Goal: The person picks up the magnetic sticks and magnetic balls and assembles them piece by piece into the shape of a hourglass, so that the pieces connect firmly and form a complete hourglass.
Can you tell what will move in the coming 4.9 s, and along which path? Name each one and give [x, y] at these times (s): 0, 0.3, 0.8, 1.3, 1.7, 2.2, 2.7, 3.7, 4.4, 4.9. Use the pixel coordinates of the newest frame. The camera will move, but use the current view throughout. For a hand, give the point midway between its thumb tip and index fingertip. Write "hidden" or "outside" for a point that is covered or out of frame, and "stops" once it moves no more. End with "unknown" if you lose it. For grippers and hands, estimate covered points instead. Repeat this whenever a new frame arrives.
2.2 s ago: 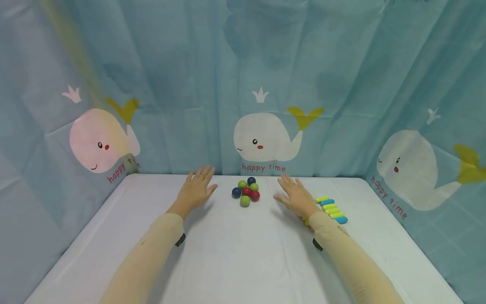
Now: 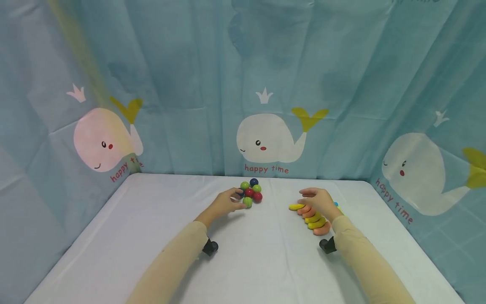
green magnetic ball: [248, 203] [248, 203] [247, 203] [248, 202] [245, 205] [236, 212] [233, 217] [235, 221] stops
yellow curved magnetic stick: [297, 207] [297, 207] [297, 206] [293, 206] [290, 205] [281, 207] [271, 208] [252, 225] stops
left hand: [240, 200] [241, 200] [242, 201] [243, 202] [240, 205] [231, 213] [228, 218] stops
right hand: [296, 197] [301, 199] [300, 202] [296, 204] [293, 205] [282, 209] [273, 209] [255, 223] stops

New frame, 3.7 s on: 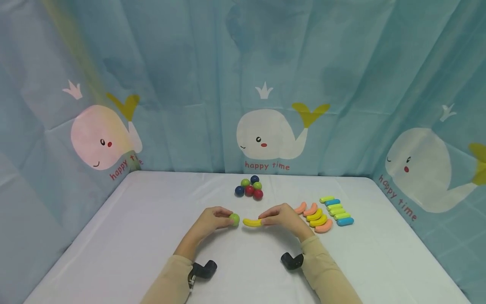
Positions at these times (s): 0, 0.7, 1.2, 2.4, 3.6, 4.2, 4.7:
right hand: [255, 221] [254, 222] [253, 222] [254, 220] [256, 220] [267, 210] [275, 203]

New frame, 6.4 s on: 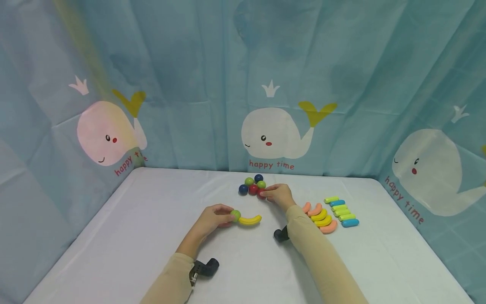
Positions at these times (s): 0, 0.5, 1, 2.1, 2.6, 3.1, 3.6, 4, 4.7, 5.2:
red magnetic ball: [261, 194] [264, 205] [263, 217] [261, 221] [260, 221] [258, 223] [256, 226] stops
right hand: [259, 194] [261, 204] [259, 216] [257, 221] [256, 220] [255, 222] [252, 225] [252, 225] [287, 199] [300, 197]

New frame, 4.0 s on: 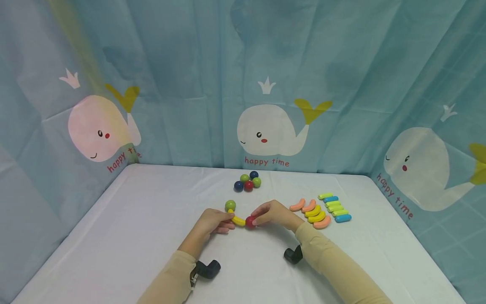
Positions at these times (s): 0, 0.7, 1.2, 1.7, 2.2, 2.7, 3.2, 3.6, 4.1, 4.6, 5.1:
pink curved magnetic stick: [298, 206] [298, 206] [298, 206] [298, 206] [298, 207] [294, 210] [285, 209] [278, 211] [269, 225] [266, 224] [261, 221]
right hand: [247, 221] [283, 196] [295, 194] [298, 194] [299, 196] [296, 203] [287, 209] [281, 212] [271, 224] [268, 221] [263, 217]

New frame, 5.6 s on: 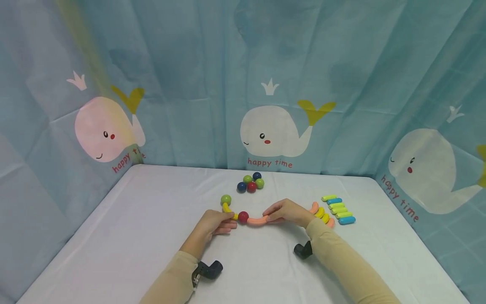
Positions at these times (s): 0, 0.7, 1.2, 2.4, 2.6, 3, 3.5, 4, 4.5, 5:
yellow curved magnetic stick: [229, 212] [227, 214] [229, 215] [221, 210] [219, 209] [220, 209] [219, 209] [219, 210] [220, 209] hidden
green magnetic ball: [260, 183] [260, 183] [260, 183] [260, 183] [260, 183] [260, 183] [257, 184] [258, 187] [269, 203] [268, 210]
left hand: [228, 218] [230, 215] [236, 220] [238, 226] [239, 227] [240, 229] [240, 229] [240, 229] [240, 227] [240, 222]
right hand: [261, 218] [257, 219] [256, 217] [257, 206] [264, 191] [261, 182] [255, 183] [255, 187] [266, 202] [265, 209]

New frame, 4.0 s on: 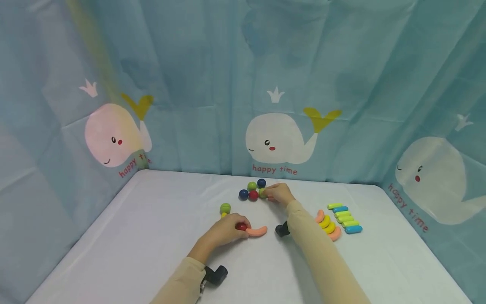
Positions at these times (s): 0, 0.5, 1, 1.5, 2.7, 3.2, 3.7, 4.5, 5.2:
green magnetic ball: [263, 193] [274, 209] [273, 216] [272, 218] [267, 222] stops
pink curved magnetic stick: [320, 216] [320, 216] [320, 216] [320, 216] [320, 216] [320, 216] [320, 216] [315, 218] [309, 218]
left hand: [245, 235] [244, 234] [245, 228] [246, 229] [220, 215] stops
right hand: [259, 193] [271, 208] [270, 216] [269, 217] [264, 222] [299, 203] [317, 204] [314, 211] [311, 219]

